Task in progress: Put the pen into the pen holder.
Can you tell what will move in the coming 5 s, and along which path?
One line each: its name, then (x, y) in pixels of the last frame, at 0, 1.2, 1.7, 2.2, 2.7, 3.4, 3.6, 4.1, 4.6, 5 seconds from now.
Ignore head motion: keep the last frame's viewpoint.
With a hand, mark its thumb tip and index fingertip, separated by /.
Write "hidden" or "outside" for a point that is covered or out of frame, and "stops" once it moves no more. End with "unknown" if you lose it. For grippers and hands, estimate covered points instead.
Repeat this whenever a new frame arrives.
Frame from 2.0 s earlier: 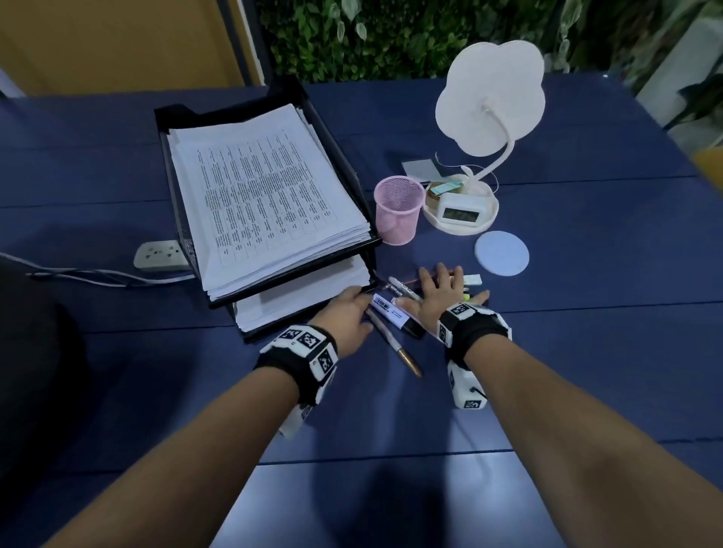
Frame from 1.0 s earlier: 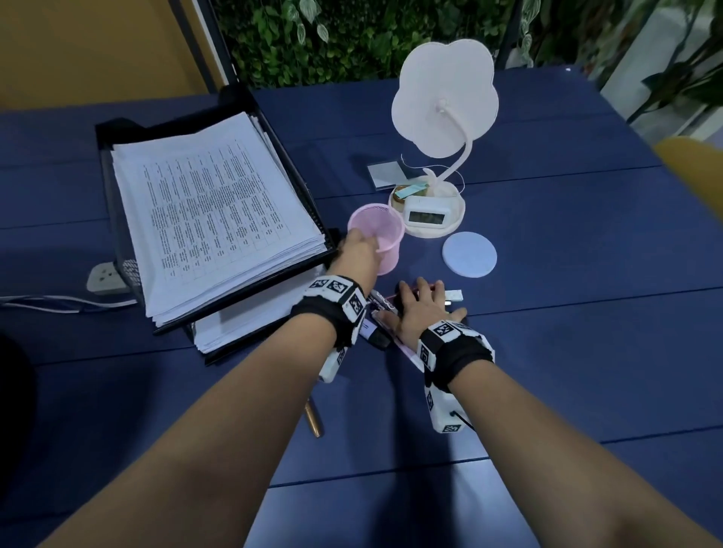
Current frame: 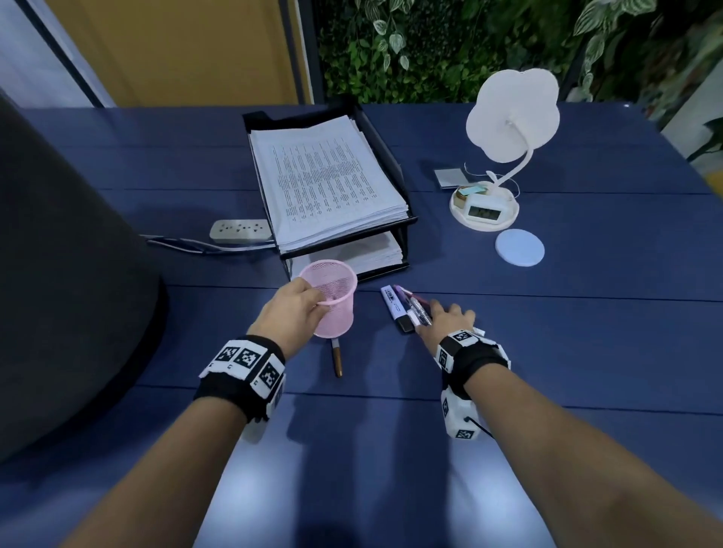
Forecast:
pink mesh pen holder: (331, 297) (318, 314) (320, 313) (320, 312) (316, 312) (321, 316) (322, 316) (324, 315) (326, 315) (335, 320)
purple pen: (411, 297) (367, 277) (317, 284) (285, 316) stops
gray marker with gold cap: (336, 353) (336, 353) (336, 353) (335, 368) (352, 342) (306, 291) (305, 300) stops
pale pink highlighter pen: (459, 316) (459, 316) hidden hidden hidden hidden hidden (375, 354) (365, 301) (339, 260)
left hand: (325, 306)/(322, 301) (316, 324)/(293, 291) (323, 323)/(297, 286) (321, 324)/(307, 293) (316, 326)/(301, 293) (289, 314)/(293, 302) (295, 306)/(294, 303) (295, 304)/(297, 304) (297, 303)/(300, 305) (307, 306)/(309, 309)
right hand: (419, 324)/(434, 303) (390, 298)/(391, 297) (334, 284)/(337, 289) (351, 345)/(351, 347) (364, 335)/(373, 310) (340, 287)/(339, 262) (349, 276)/(344, 275) (389, 340)/(395, 345) (389, 295)/(392, 300) (368, 277)/(363, 266)

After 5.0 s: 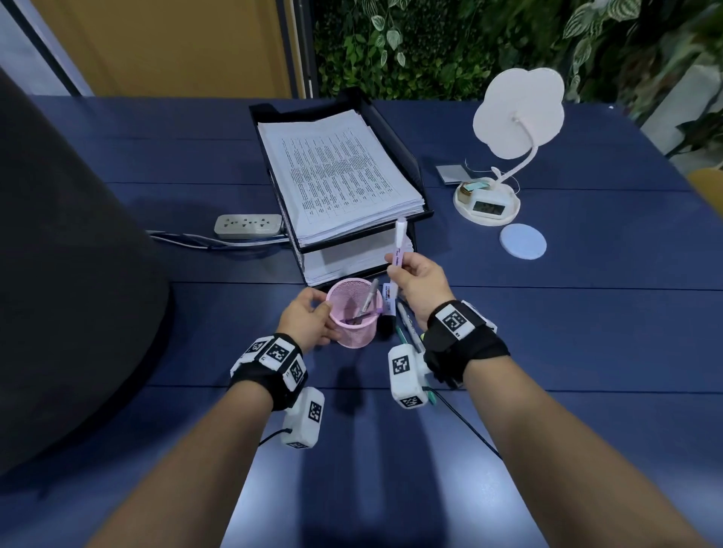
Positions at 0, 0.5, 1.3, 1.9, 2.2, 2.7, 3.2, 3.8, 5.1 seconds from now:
pale pink highlighter pen: (399, 249) (363, 296) stops
green pen: (403, 334) (403, 334) (416, 298) (380, 287) (363, 283) stops
gray marker: (409, 324) (409, 324) (409, 324) (409, 324) (416, 336) (421, 309) (403, 260) (361, 291) (361, 291)
neon yellow highlighter: (429, 339) (429, 339) (429, 339) (429, 339) (429, 339) (429, 339) (429, 339) (429, 339) (388, 298)
left hand: (328, 300)/(331, 303) (331, 301)/(334, 303) (331, 301)/(335, 302) (332, 299)/(334, 301) (332, 299)/(335, 300) (332, 299)/(335, 300) (331, 309)/(330, 300) (332, 308)/(335, 308) (341, 311)/(337, 318)
right hand: (390, 269)/(386, 258) (384, 280)/(379, 275) (417, 288)/(422, 288) (389, 292)/(384, 282) (422, 325)/(418, 325) (418, 323)/(423, 321) (393, 265)/(398, 264) (423, 306)/(415, 300) (390, 283)/(389, 272)

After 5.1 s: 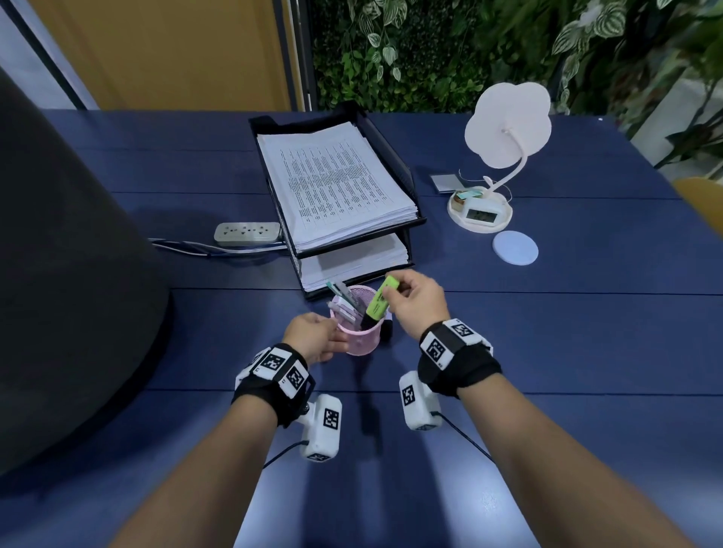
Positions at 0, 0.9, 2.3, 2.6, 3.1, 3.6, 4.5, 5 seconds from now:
neon yellow highlighter: (381, 301) (363, 315) stops
red pen: hidden (416, 300) (387, 279) (372, 290) stops
black pen: (403, 307) (403, 307) (403, 307) (403, 307) (398, 323) (395, 262) (350, 322) hidden
left hand: (336, 315)/(332, 322) (334, 313)/(337, 306) (338, 311)/(339, 304) (338, 311)/(340, 304) (324, 315)/(327, 306) (327, 313)/(327, 305) (329, 308)/(326, 300) (329, 307)/(327, 299)
right hand: (384, 287)/(383, 276) (431, 328)/(438, 324) (380, 299)/(381, 300) (407, 299)/(397, 295) (408, 340)/(415, 342) (389, 261)/(392, 258) (380, 318)/(386, 319) (387, 319)/(392, 314)

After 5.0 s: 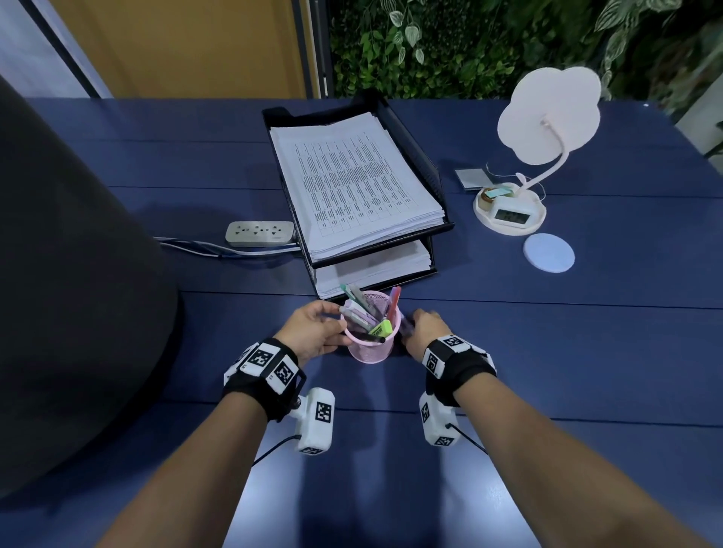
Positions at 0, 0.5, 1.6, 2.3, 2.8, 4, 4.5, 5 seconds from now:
pink mesh pen holder: (371, 328) (373, 328) (373, 326) (373, 326) (371, 328) (446, 293) (468, 254) (467, 242)
lavender highlighter with black cap: (404, 323) (432, 268) (364, 329) stops
pale mint highlighter: hidden hidden (450, 371) (435, 322) (375, 310) hidden hidden hidden
left hand: (346, 321)/(344, 313) (349, 321)/(347, 311) (348, 314)/(346, 311) (349, 314)/(346, 311) (350, 313)/(347, 311) (388, 372)/(375, 305) (392, 380)/(385, 315) (389, 380)/(386, 314)
right hand: (407, 331)/(413, 325) (423, 271)/(439, 242) (445, 326)/(437, 321) (440, 305)/(437, 291) (381, 303)/(380, 299) (475, 279)/(477, 289) (488, 252)/(493, 255) (484, 240)/(487, 242)

